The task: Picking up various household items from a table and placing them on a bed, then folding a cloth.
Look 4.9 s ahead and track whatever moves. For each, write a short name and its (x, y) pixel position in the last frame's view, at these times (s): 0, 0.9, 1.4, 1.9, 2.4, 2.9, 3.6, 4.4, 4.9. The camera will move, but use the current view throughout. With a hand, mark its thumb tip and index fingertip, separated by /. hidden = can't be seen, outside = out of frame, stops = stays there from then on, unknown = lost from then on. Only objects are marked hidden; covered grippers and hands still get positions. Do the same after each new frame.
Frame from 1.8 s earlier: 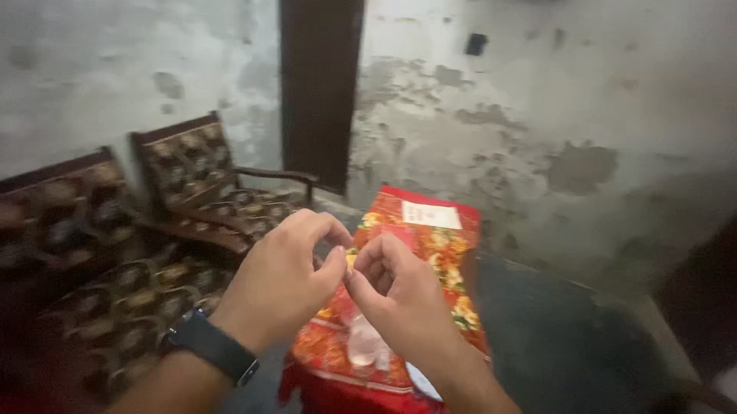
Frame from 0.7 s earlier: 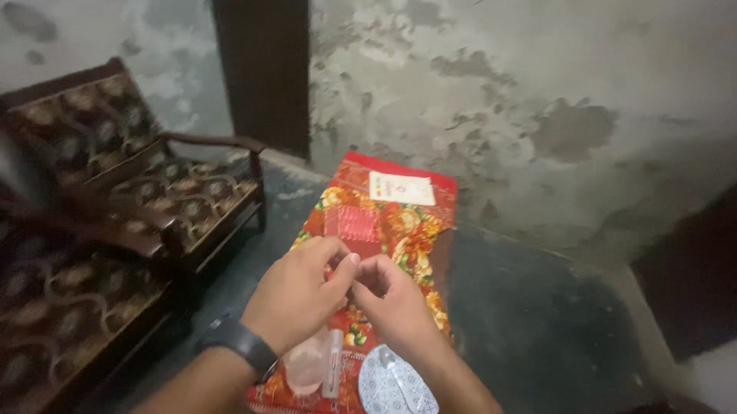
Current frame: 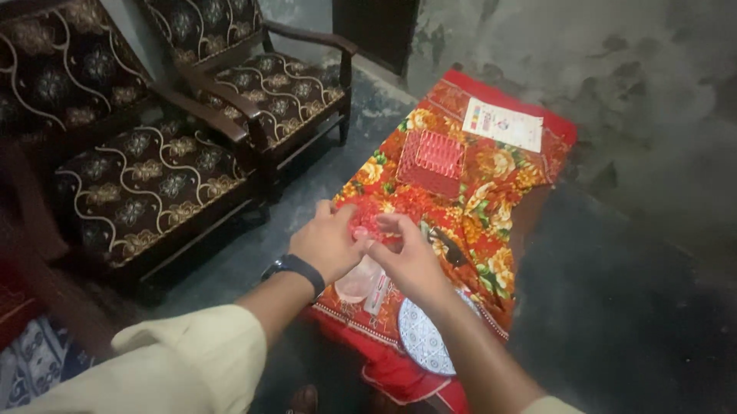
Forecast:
clear plastic bottle with red cap: (358, 274) (361, 270) (300, 274) (178, 296) (35, 392) outside outside outside outside
left hand: (364, 238)/(353, 211) (372, 232)/(357, 228) (283, 209)/(269, 209) (31, 259)/(8, 260) outside outside outside (194, 334)/(193, 316) (403, 295)/(395, 284)
right hand: (367, 244)/(381, 219) (380, 220)/(371, 224) (271, 211)/(272, 209) outside/(21, 227) outside outside outside (188, 339)/(199, 317) (408, 294)/(400, 282)

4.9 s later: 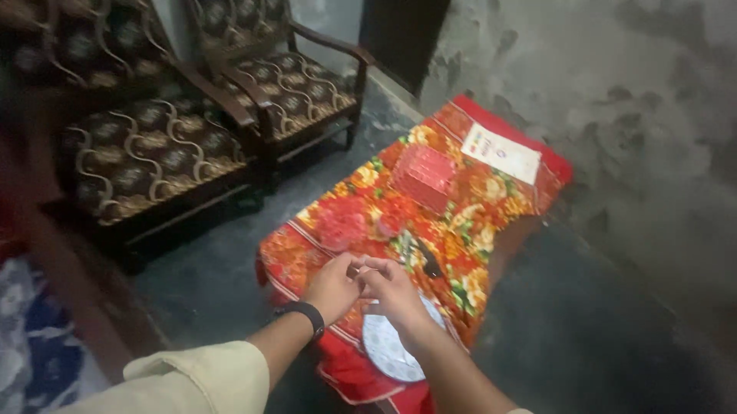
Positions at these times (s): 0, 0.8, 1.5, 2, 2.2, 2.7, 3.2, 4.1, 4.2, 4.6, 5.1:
blue patterned plate with spoon: (401, 338) (407, 315) (406, 315) (407, 293) (402, 280) (319, 242) (128, 295) outside outside outside outside
left hand: (362, 276)/(358, 267) (384, 301)/(378, 287) (372, 303)/(367, 286) (368, 285)/(370, 270) (358, 269)/(361, 257) (263, 238)/(267, 234) (42, 319)/(58, 317) outside outside outside outside
right hand: (364, 272)/(362, 264) (433, 306)/(432, 305) (436, 320)/(435, 323) (447, 311)/(444, 298) (443, 296)/(439, 283) (375, 237)/(366, 225) (209, 255)/(192, 256) outside outside outside outside

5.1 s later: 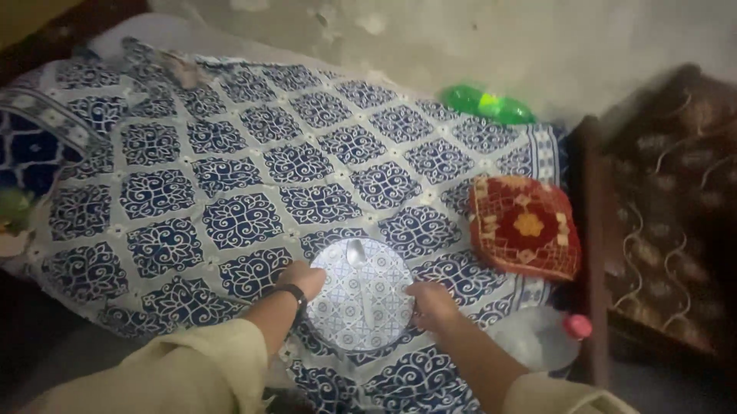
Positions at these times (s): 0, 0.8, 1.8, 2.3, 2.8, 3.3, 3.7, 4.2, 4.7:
blue patterned plate with spoon: (360, 294) (358, 313) (363, 309) (363, 309) hidden hidden hidden hidden hidden
left hand: (317, 275)/(306, 273) (332, 293)/(324, 298) (452, 310)/(455, 329) outside outside outside outside outside outside
right hand: (407, 288)/(401, 290) (399, 310)/(393, 312) (486, 332)/(460, 332) outside outside outside outside outside outside

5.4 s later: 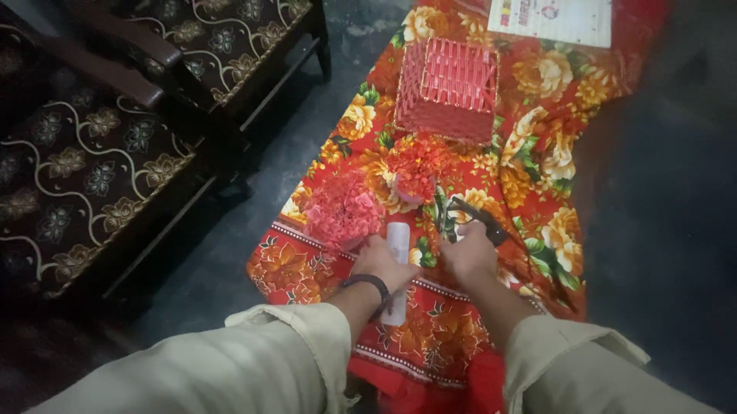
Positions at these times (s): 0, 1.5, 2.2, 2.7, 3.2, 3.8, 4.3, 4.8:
white remote control: (395, 274) (426, 186) outside (470, 7) (485, 11) (487, 3) outside outside
white remote battery cover: hidden (482, 133) outside outside outside outside outside hidden
left hand: (419, 270)/(382, 244) (417, 162)/(430, 162) (532, 15)/outside outside (491, 19)/outside (461, 92)/(508, 1) (501, 38)/outside outside
right hand: (441, 239)/(468, 233) (482, 172)/(479, 184) (547, 27)/(500, 27) (534, 12)/(478, 12) (540, 8)/(492, 7) outside/(493, 3) outside outside

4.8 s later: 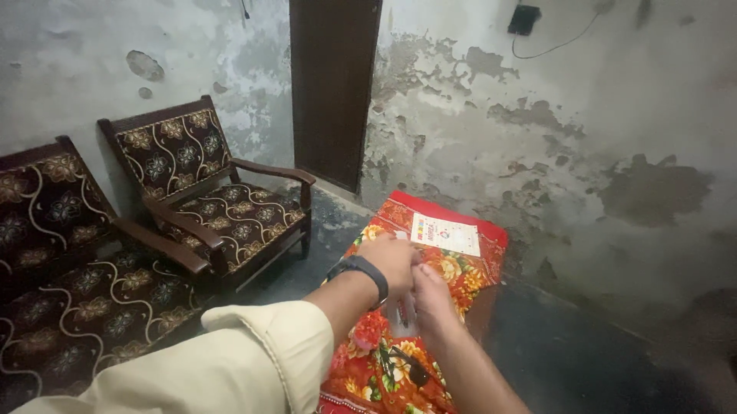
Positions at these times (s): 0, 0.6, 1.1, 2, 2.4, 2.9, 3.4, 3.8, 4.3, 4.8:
white remote control: (402, 293) (405, 280) (417, 262) (409, 242) (408, 240) (405, 254) (399, 250) (399, 244) (390, 242) (364, 260)
left hand: (411, 276)/(422, 264) (407, 269)/(400, 260) (405, 270)/(399, 268) (403, 265)/(392, 258) (397, 252)/(392, 248) (394, 259)/(377, 250) (404, 259)/(392, 269) (393, 276)/(398, 273) (392, 274)/(390, 262) (376, 300)/(349, 258)
right hand: (411, 264)/(400, 265) (425, 256)/(406, 261) (423, 260)/(421, 247) (406, 255)/(400, 238) (412, 247)/(396, 246) (413, 242)/(401, 245) (404, 240)/(390, 241) (408, 231)/(392, 231) (402, 231)/(382, 235) (367, 244)/(350, 258)

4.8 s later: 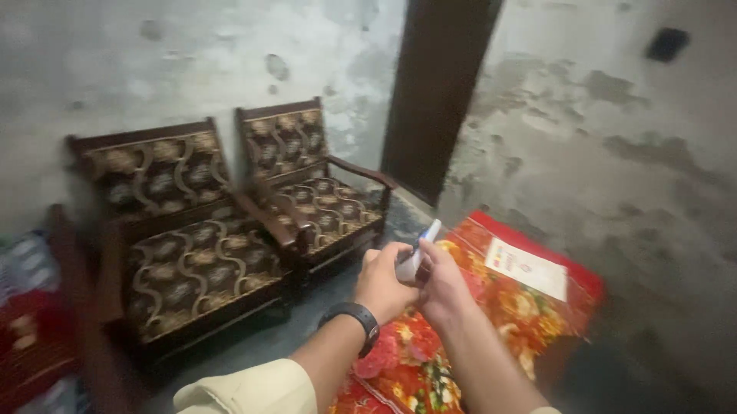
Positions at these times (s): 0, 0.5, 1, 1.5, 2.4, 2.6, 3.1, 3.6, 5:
white remote control: (418, 252) (319, 283) (26, 389) outside outside outside outside outside hidden
left hand: (422, 290)/(405, 246) (325, 329)/(300, 297) outside outside outside outside outside outside outside
right hand: (424, 239)/(406, 249) (315, 301)/(308, 299) outside outside outside outside outside outside outside

